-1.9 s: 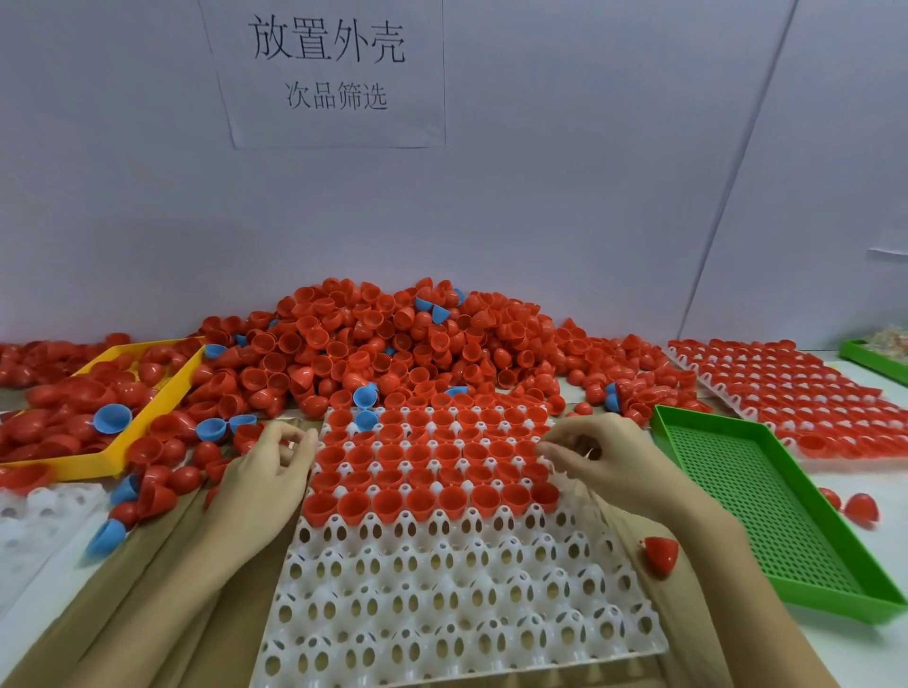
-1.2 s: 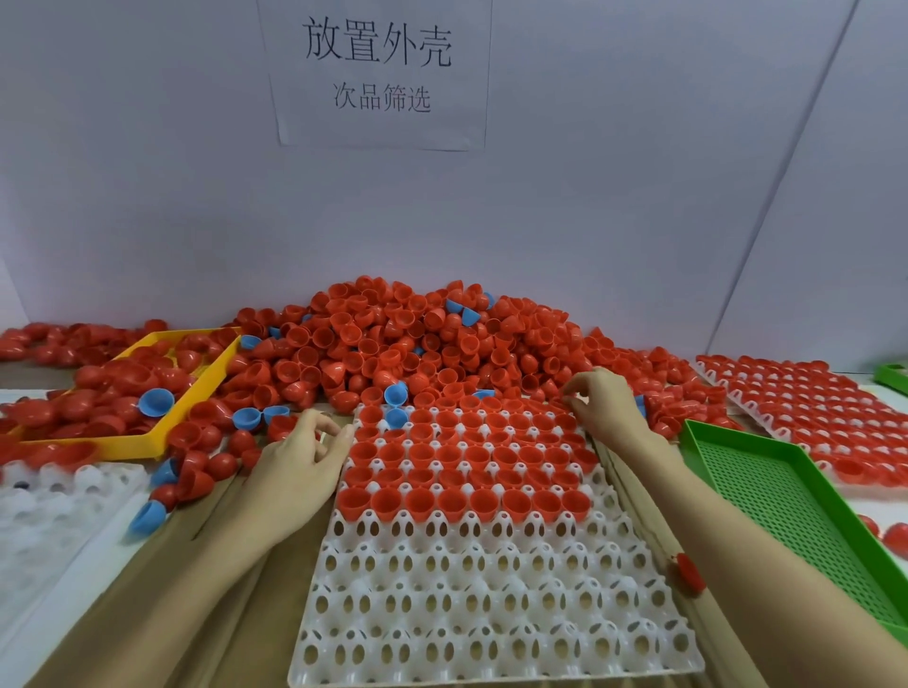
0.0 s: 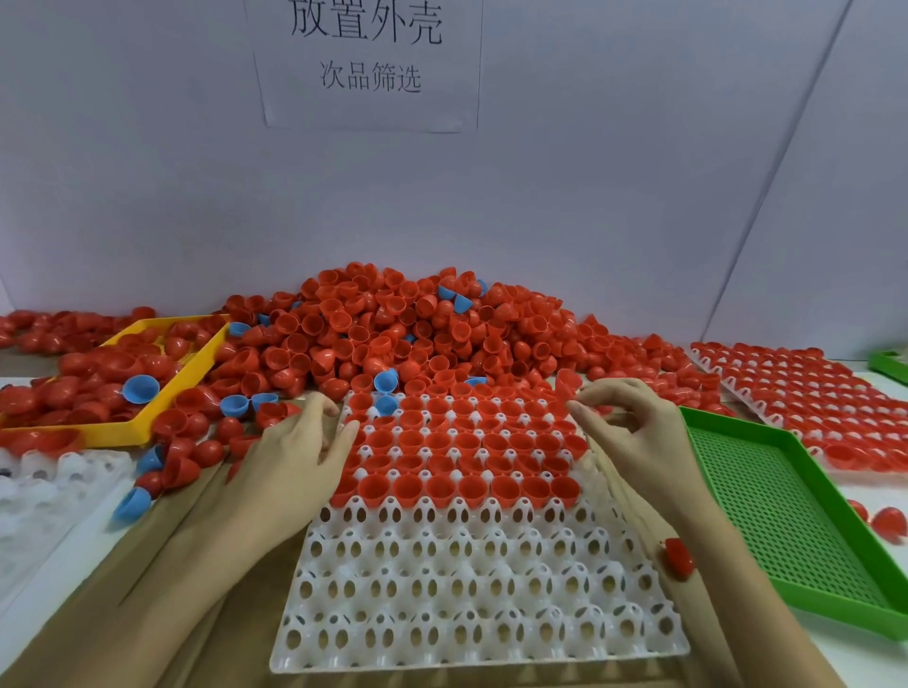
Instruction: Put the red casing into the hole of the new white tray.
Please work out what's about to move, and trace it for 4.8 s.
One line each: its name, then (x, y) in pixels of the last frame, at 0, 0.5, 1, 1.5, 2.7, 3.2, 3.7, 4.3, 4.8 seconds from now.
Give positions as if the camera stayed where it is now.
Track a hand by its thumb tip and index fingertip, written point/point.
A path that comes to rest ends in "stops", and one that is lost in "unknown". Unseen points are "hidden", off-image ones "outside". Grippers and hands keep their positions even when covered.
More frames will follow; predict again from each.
red casing: (567, 384) (572, 433) (583, 451) (598, 476) (595, 490) stops
pair of red casings: hidden hidden hidden hidden hidden (581, 377) (547, 400) (432, 427) (311, 531)
right hand: (572, 413)/(575, 411) (565, 420)/(568, 422) (596, 443)/(571, 434) (606, 469)/(607, 467) (595, 404)/(559, 368) (582, 381)/(578, 366) (541, 420)/(545, 410) (441, 488)/(423, 441) (513, 432)/(506, 381)

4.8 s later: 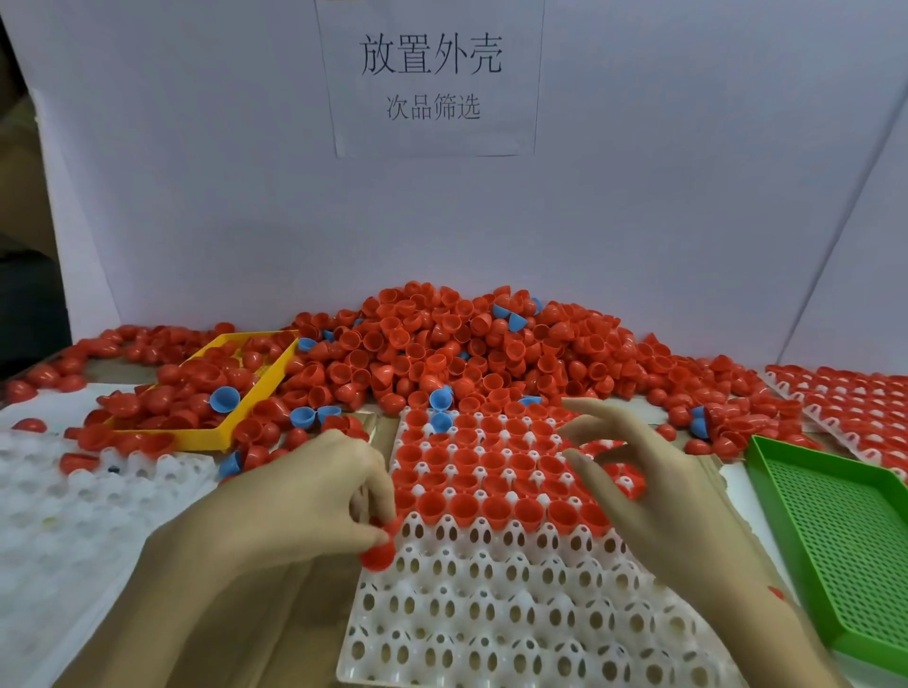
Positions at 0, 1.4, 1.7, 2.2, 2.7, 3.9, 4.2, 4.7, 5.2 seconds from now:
pair of red casings: (380, 546) (359, 555) stops
pair of red casings: hidden hidden (517, 352) (512, 420) (468, 453) (408, 556) stops
left hand: (390, 534)/(398, 527) (378, 464)/(391, 475) (363, 468)/(386, 466) (453, 447)/(468, 407) (486, 480)/(475, 442) (405, 536)/(427, 535) (414, 546)/(426, 535) (398, 449)/(379, 464) (394, 460)/(376, 469)
right hand: (574, 458)/(567, 406) (557, 385)/(510, 358) (557, 387)/(525, 362) (577, 457)/(520, 448) (547, 474)/(524, 465) (580, 439)/(570, 413) (594, 439)/(579, 417) (566, 406)/(554, 386) (554, 390)/(544, 378)

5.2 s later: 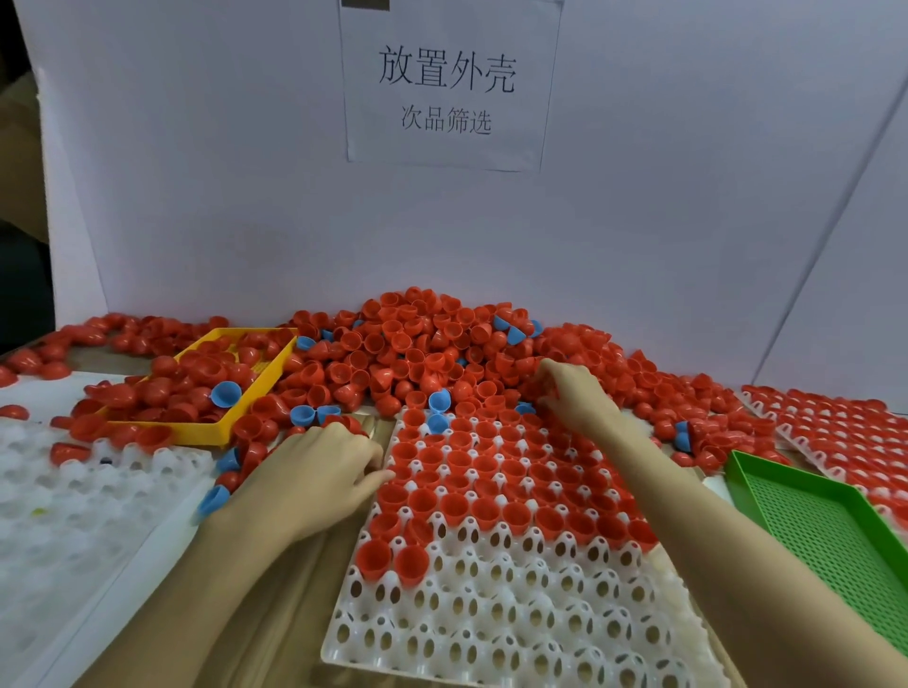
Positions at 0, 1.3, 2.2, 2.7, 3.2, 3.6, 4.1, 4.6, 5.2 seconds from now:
pair of red casings: (535, 386) (494, 464) (456, 560) stops
pair of red casings: hidden hidden hidden hidden (552, 397) (503, 460) (484, 462) (490, 567) (487, 561)
left hand: (399, 461)/(379, 469) (487, 443)/(505, 446) (458, 540)/(468, 541) (424, 444)/(411, 458) (399, 425)/(387, 444) (513, 479)/(507, 448) (479, 464)/(483, 452) (505, 555)/(507, 551) (419, 444)/(421, 445)
right hand: (549, 399)/(540, 388) (516, 459)/(514, 445) (579, 425)/(561, 426) (551, 385)/(528, 372) (552, 387)/(549, 379) (523, 465)/(523, 454) (493, 491)/(476, 472) (635, 399)/(600, 410) (527, 445)/(509, 439)

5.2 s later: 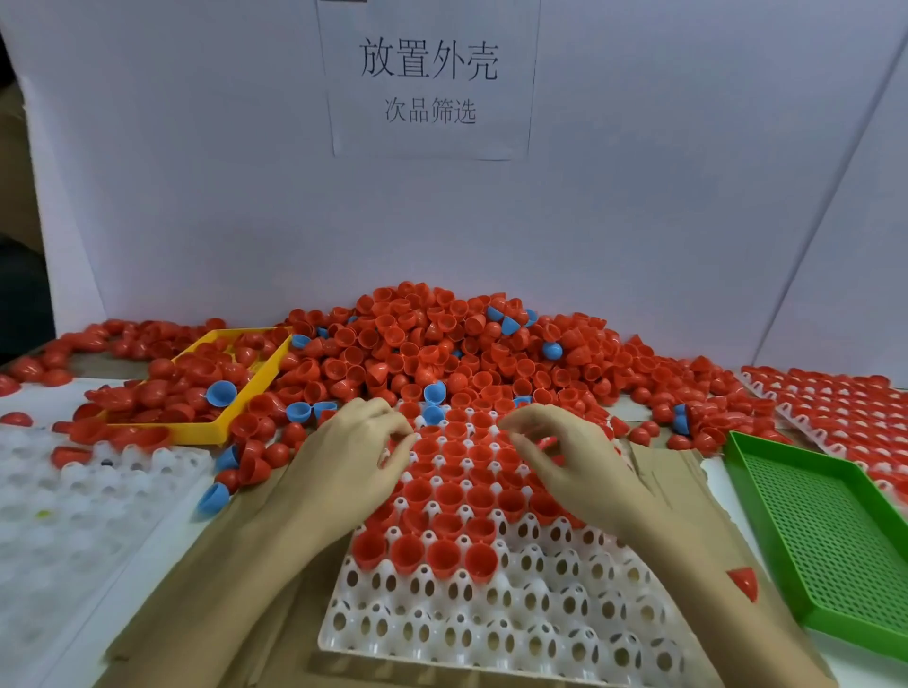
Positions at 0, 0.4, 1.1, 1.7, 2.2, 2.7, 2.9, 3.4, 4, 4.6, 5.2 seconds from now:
pair of red casings: hidden hidden (565, 382) (515, 451) (506, 475) (518, 554) (521, 561) (518, 551) stops
pair of red casings: hidden hidden hidden hidden hidden hidden hidden hidden (562, 379) (561, 436) (511, 479)
left hand: (411, 435)/(414, 436) (385, 425)/(381, 427) (389, 421)/(392, 422) (509, 473)/(516, 418) (502, 465)/(508, 458) (532, 543)/(524, 544) (542, 542)/(535, 544) (506, 501)/(484, 514) (439, 459)/(415, 479) (478, 470)/(464, 477) (506, 488)/(521, 445)
right hand: (518, 432)/(500, 427) (521, 381)/(469, 346) (542, 380)/(574, 378) (522, 463)/(507, 441) (486, 515)/(497, 468) (609, 418)/(588, 410) (676, 390)/(653, 381) (629, 408)/(605, 394) (556, 390)/(552, 374) (566, 402)/(568, 385) (524, 445)/(512, 449)

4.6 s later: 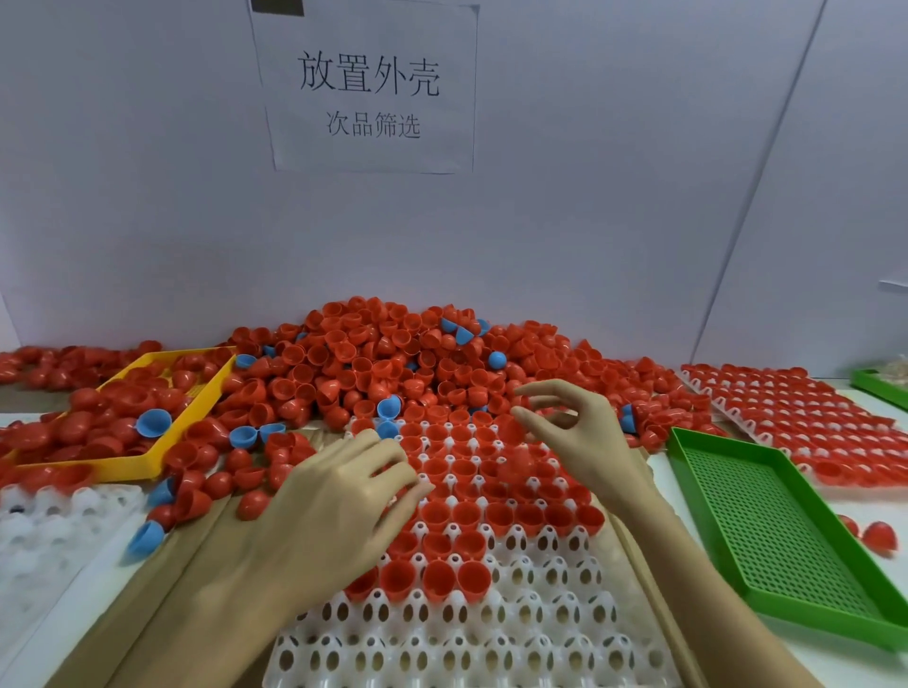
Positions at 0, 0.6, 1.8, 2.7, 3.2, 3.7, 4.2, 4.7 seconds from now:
pair of red casings: (514, 444) (463, 492) (508, 566) stops
pair of red casings: hidden hidden (486, 490) (545, 557) (543, 567) stops
pair of red casings: hidden hidden hidden hidden hidden (484, 376) (466, 378) (449, 469)
left hand: (429, 486)/(416, 493) (457, 502)/(470, 458) (496, 500)/(487, 467) (428, 463)/(419, 457) (359, 461)/(352, 455) (353, 450)/(346, 445) (361, 450)/(362, 442) (464, 490)/(449, 452)
right hand: (517, 411)/(518, 394) (474, 457)/(464, 462) (509, 494)/(493, 469) (545, 557)/(552, 544) (537, 515)/(543, 515) (486, 378)/(483, 368) (463, 383)/(475, 387) (451, 460)/(449, 479)

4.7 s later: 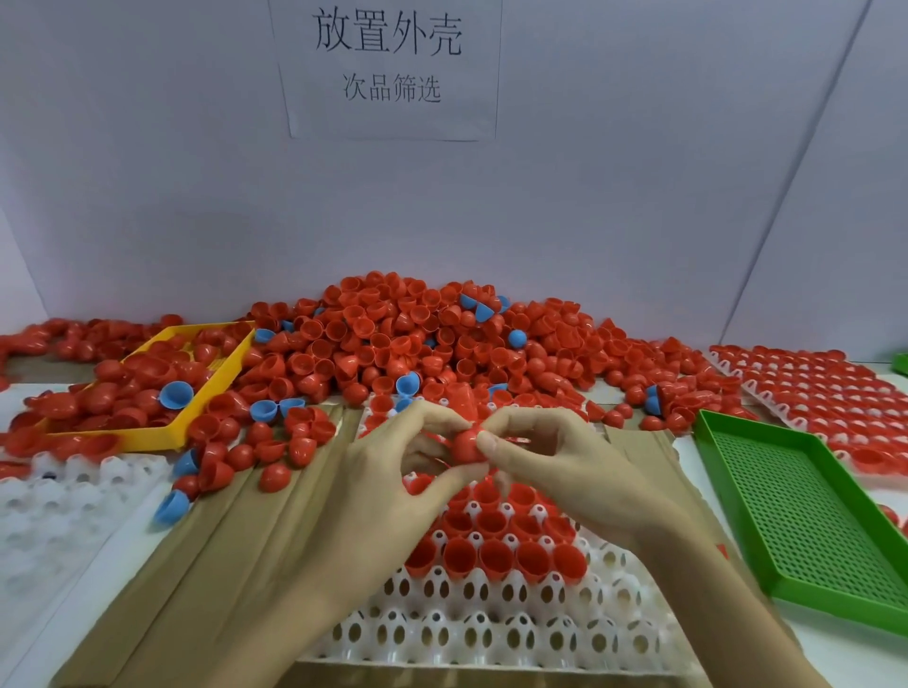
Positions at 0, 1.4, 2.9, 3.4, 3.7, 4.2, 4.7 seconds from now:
pair of red casings: (470, 447) (614, 467) (596, 555) stops
pair of red casings: hidden hidden hidden (562, 363) (545, 341) (475, 440) (459, 445)
left hand: (487, 468)/(472, 430) (418, 465)/(426, 439) (372, 428)/(375, 418) (319, 405)/(325, 393) (338, 414)/(343, 405) (484, 463)/(484, 406) (461, 442)/(460, 419)
right hand: (474, 437)/(471, 457) (640, 488)/(630, 482) (584, 389)/(576, 378) (562, 375)/(556, 367) (554, 345)/(558, 355) (482, 454)/(474, 480) (484, 457)/(467, 440)

